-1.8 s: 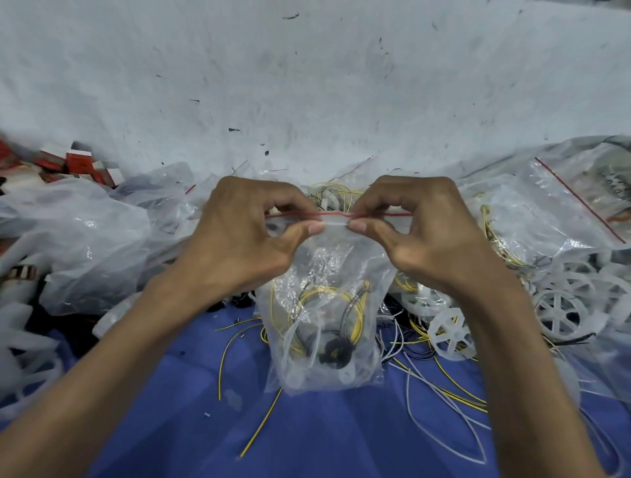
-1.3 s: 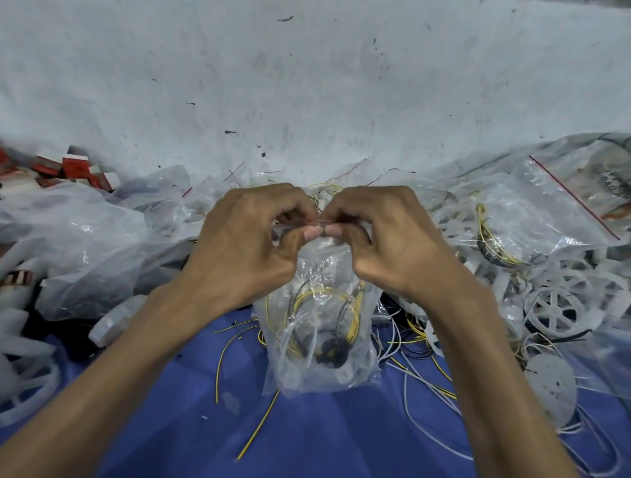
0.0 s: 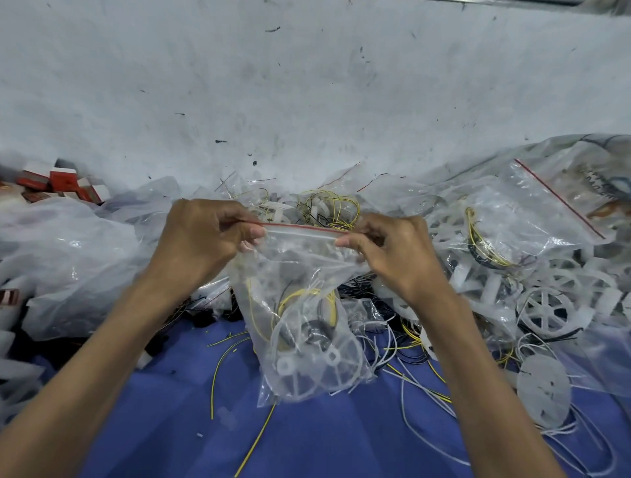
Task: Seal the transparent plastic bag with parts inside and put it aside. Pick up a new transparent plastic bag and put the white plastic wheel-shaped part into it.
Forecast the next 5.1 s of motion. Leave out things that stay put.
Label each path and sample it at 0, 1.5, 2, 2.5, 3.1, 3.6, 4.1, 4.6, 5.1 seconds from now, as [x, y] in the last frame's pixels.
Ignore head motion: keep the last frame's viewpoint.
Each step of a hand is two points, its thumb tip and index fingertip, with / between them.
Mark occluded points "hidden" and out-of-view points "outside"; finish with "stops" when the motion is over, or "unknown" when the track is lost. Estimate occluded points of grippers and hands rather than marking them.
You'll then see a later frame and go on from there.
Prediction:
filled clear zip bag with red strip: [301, 310] hidden [474, 218] stops
clear plastic bag: hidden [75, 266] [75, 266] [94, 262] [239, 351] [237, 368] [233, 352] [220, 319] [186, 336]
white plastic wheel part: hidden [256, 287] [256, 287] [256, 287] [256, 287] [256, 287] [256, 287] [256, 287] [287, 312]
left hand: [265, 228]/[265, 227] [276, 237]/[262, 220] [234, 275]/[236, 265] [101, 278]/[102, 280] [198, 402]/[260, 372] [221, 376]/[220, 302] [160, 371]/[188, 312] [213, 318]/[214, 320] [244, 308]/[243, 328]

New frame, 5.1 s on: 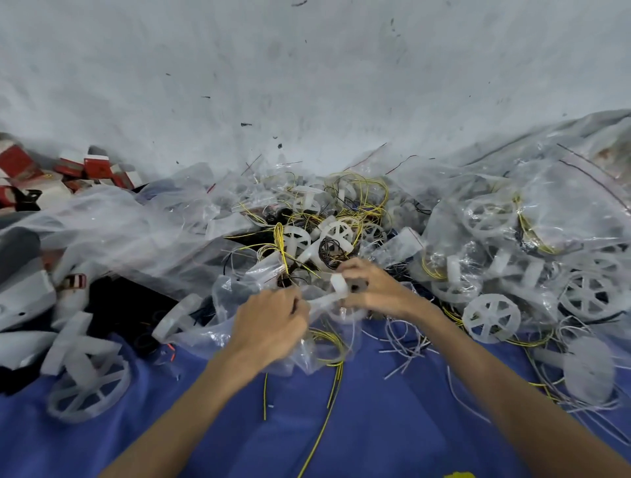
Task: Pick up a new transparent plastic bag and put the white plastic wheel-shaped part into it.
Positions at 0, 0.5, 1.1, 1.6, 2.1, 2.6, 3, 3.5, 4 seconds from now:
clear plastic bag: [266, 320] [256, 320] [261, 314] [269, 346] [275, 339] [276, 334] [278, 331] [277, 333] [277, 337]
white plastic wheel part: [337, 296] [374, 272] [271, 312] [234, 348] stops
white plastic wheel part: [491, 318] [491, 318] [491, 318] [491, 318] [491, 318] [487, 315] [481, 306] [446, 290] [433, 302]
left hand: [298, 293]/[298, 311] [286, 287]/[286, 295] [338, 328]/[356, 310] [351, 354]/[373, 329] [317, 333]/[322, 327] [314, 335]/[322, 306] [313, 342]/[324, 305] [298, 347]/[327, 333] [313, 341]/[321, 306]
right hand: [330, 304]/[329, 282] [365, 272]/[356, 255] [321, 316]/[326, 336] [330, 364]/[305, 369] [321, 354]/[312, 356] [437, 315]/[455, 288] [448, 305]/[480, 289] [480, 267]/[417, 273] [452, 321]/[405, 270]

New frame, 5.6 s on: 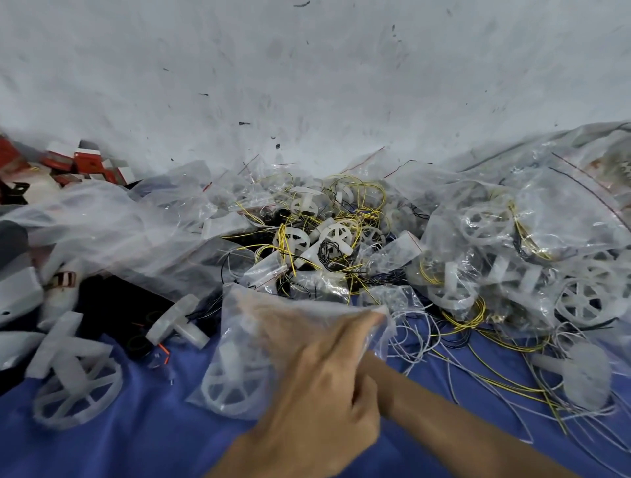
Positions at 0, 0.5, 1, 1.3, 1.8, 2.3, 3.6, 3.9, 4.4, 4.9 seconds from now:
coiled white cable: [414, 337] [414, 337] [408, 338] [406, 339] [412, 293] [392, 334] [376, 351] [372, 348] [385, 332] [387, 326]

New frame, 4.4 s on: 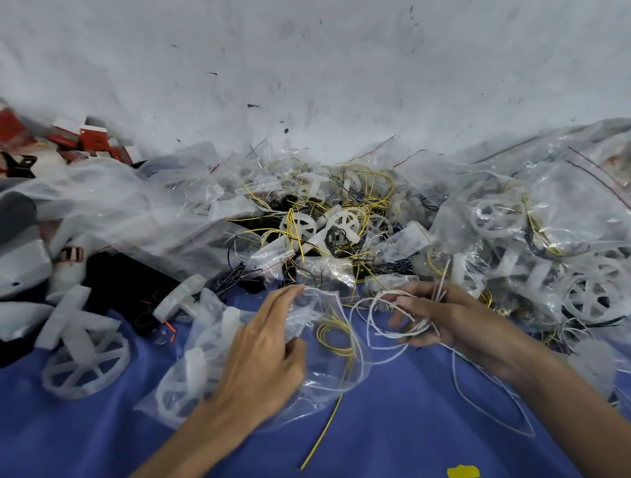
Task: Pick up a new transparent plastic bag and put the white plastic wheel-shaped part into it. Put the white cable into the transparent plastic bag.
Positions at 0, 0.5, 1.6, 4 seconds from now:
coiled white cable: [397, 315] [412, 310] [432, 424] [251, 371]
left hand: [294, 343]/[308, 284] [301, 343]/[312, 286] [304, 345]/[311, 288] [329, 353]/[366, 327]
right hand: [397, 299]/[381, 302] [395, 284]/[384, 289] [389, 397]/[406, 391] [329, 337]/[323, 313]

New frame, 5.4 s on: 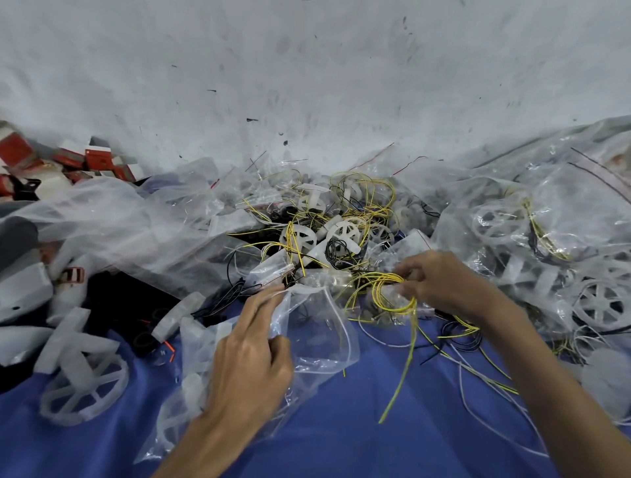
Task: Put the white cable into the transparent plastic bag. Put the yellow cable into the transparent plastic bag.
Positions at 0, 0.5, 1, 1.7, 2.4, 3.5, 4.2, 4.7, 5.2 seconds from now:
clear plastic bag: [251, 367] [250, 369] [251, 367] [255, 367] [258, 367] hidden hidden hidden [241, 393]
coiled yellow cable: [391, 294] [416, 286] [409, 259] [405, 242] [341, 271] hidden [221, 390] stops
right hand: [393, 288]/[390, 272] [411, 280]/[422, 283] [410, 259]/[398, 246] [407, 216]/[404, 238] [351, 279]/[325, 264] unknown

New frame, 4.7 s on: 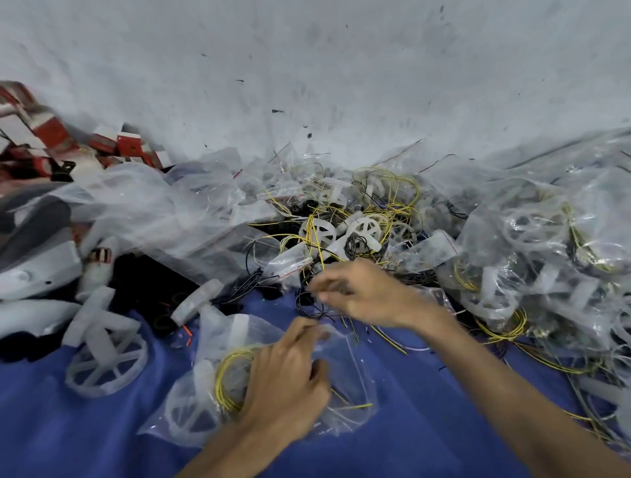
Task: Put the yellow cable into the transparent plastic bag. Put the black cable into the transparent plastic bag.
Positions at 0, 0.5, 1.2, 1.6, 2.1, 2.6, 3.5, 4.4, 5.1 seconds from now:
clear plastic bag: hidden [254, 383] [260, 380] [264, 374] [328, 315] [400, 307] [351, 365] [343, 372] [328, 343]
small black cable bundle: hidden [271, 277] [316, 280] [367, 304] [412, 262] [461, 225] [450, 283] [350, 339] [350, 339]

